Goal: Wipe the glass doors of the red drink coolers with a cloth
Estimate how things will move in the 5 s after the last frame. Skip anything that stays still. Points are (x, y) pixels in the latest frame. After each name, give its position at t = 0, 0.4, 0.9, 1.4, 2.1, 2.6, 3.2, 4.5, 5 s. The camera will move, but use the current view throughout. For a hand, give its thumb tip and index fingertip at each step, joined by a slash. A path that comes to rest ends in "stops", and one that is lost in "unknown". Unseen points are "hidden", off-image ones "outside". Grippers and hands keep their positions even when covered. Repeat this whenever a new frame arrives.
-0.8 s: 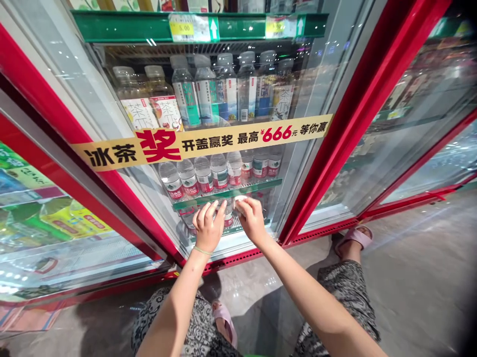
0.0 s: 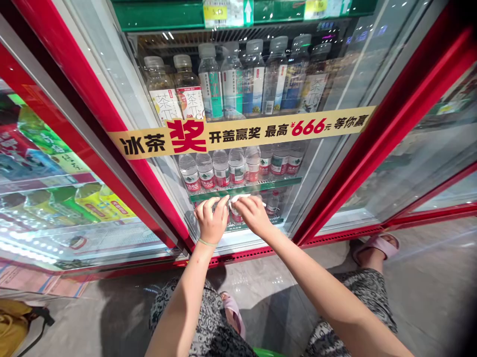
small white cloth: (240, 199) (232, 208) (225, 211) (204, 202) (193, 220) (198, 215) (195, 212) (217, 225) (228, 215)
left hand: (224, 206)/(227, 197) (215, 206)/(219, 197) (196, 218)/(198, 203) (179, 218)/(180, 208) (171, 220)/(171, 214) (174, 220)/(171, 213) (176, 218)/(174, 213) (200, 220)/(203, 216) (209, 223)/(212, 219)
right hand: (241, 207)/(234, 203) (232, 215)/(223, 214) (222, 216)/(214, 212) (204, 213)/(196, 207) (195, 226)/(182, 223) (203, 226)/(191, 218) (201, 223)/(189, 216) (221, 230)/(210, 228) (233, 224)/(222, 221)

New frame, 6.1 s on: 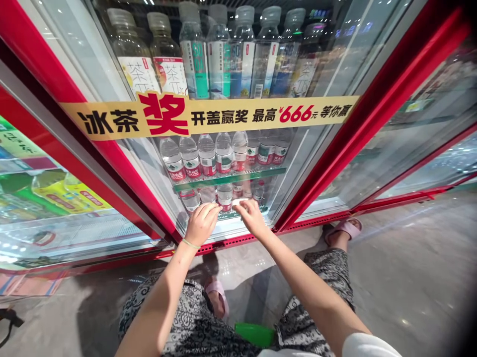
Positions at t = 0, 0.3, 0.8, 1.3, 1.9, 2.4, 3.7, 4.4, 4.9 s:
small white cloth: (238, 202) (250, 187) (256, 188) (279, 195) (259, 195) hidden (289, 194) (280, 207) (282, 207)
left hand: (216, 214)/(223, 209) (224, 212)/(231, 206) (234, 211)/(241, 205) (239, 210)/(247, 205) (242, 208)/(251, 203) (241, 208)/(250, 203) (241, 207)/(250, 203) (240, 212)/(248, 208) (236, 215)/(244, 211)
right hand: (239, 208)/(233, 204) (251, 198)/(246, 191) (255, 200)/(250, 192) (273, 207)/(277, 195) (264, 203)/(262, 197) unknown

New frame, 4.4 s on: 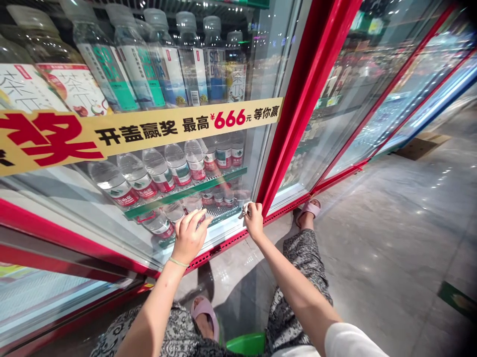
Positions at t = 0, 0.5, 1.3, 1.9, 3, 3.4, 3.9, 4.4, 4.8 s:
small white cloth: (247, 207) (249, 207) (248, 202) (237, 211) (210, 228) (221, 212) (220, 218) stops
left hand: (205, 225)/(212, 219) (202, 229)/(209, 222) (209, 230)/(215, 219) (213, 237)/(222, 229) (190, 237)/(195, 231) (184, 240)/(190, 233) (185, 238)/(191, 231) (189, 236)/(195, 229) (191, 234)/(196, 228)
right hand: (249, 210)/(246, 205) (247, 210)/(246, 203) (246, 210)/(245, 202) (235, 225)/(232, 212) (208, 230)/(209, 226) (218, 220)/(219, 218) (218, 224)/(218, 218) (216, 228)/(212, 223) (220, 225)/(217, 221)

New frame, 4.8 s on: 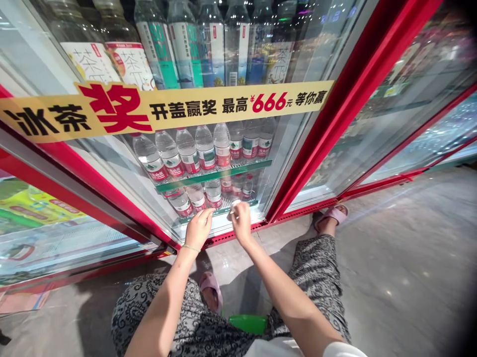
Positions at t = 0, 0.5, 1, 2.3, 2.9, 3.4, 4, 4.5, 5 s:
small white cloth: (236, 206) (268, 195) (277, 191) (245, 199) (226, 212) (218, 217) (199, 215) (182, 215) (181, 220)
left hand: (211, 214)/(216, 210) (211, 215)/(216, 210) (210, 216)/(215, 211) (208, 216)/(213, 210) (210, 215)/(215, 210) (196, 217)/(202, 212) (174, 220)/(180, 215) (157, 221)/(162, 217) (151, 226)/(156, 225)
right hand: (238, 211)/(236, 208) (264, 201)/(265, 195) (275, 197)/(275, 191) (248, 207)/(243, 199) (230, 213)/(227, 208) (223, 217)/(217, 212) (204, 221)/(198, 216) (186, 223)/(178, 217) unknown

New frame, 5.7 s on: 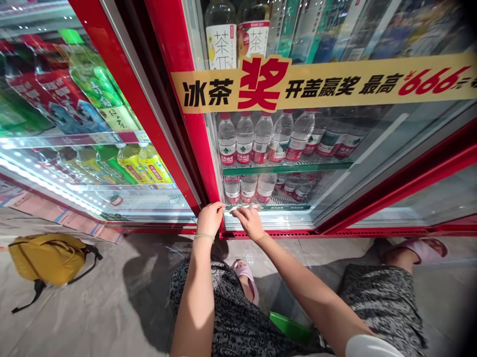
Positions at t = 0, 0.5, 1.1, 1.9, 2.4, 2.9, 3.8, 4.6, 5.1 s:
small white cloth: (234, 210) (249, 211) (267, 213) (279, 217) (288, 217) (298, 216) (331, 208) (357, 194) (355, 197)
left hand: (222, 208)/(227, 208) (232, 210)/(237, 208) (249, 212)/(254, 210) (264, 211)/(268, 210) (272, 211)/(276, 209) (280, 209)/(285, 208) (295, 215)/(300, 212) (289, 215)/(295, 213) (289, 214)/(295, 212)
right hand: (238, 219)/(231, 215) (254, 216)/(247, 213) (270, 216)/(264, 214) (282, 218)/(274, 217) (292, 218)/(284, 217) (300, 218)/(292, 216) (326, 216)/(330, 206) (343, 204)/(364, 192) (345, 208)/(360, 194)

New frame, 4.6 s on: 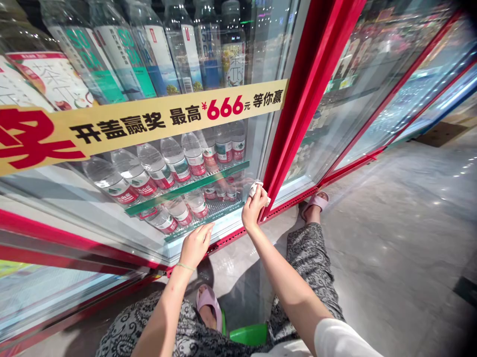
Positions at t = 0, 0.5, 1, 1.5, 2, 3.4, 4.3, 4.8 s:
small white cloth: (256, 188) (258, 190) (239, 207) (258, 198) (254, 193) (229, 205) (140, 260) (144, 256)
left hand: (209, 231)/(216, 226) (209, 231)/(216, 225) (210, 230)/(216, 224) (203, 232)/(208, 227) (197, 232)/(202, 227) (146, 246)/(154, 240) (110, 272)/(119, 262) (107, 270)/(117, 259)
right hand: (251, 200)/(259, 186) (255, 201)/(260, 187) (240, 214)/(237, 207) (257, 202)/(257, 195) (252, 201)/(252, 193) (227, 212)/(228, 203) (148, 263)/(139, 264) (154, 262)/(144, 264)

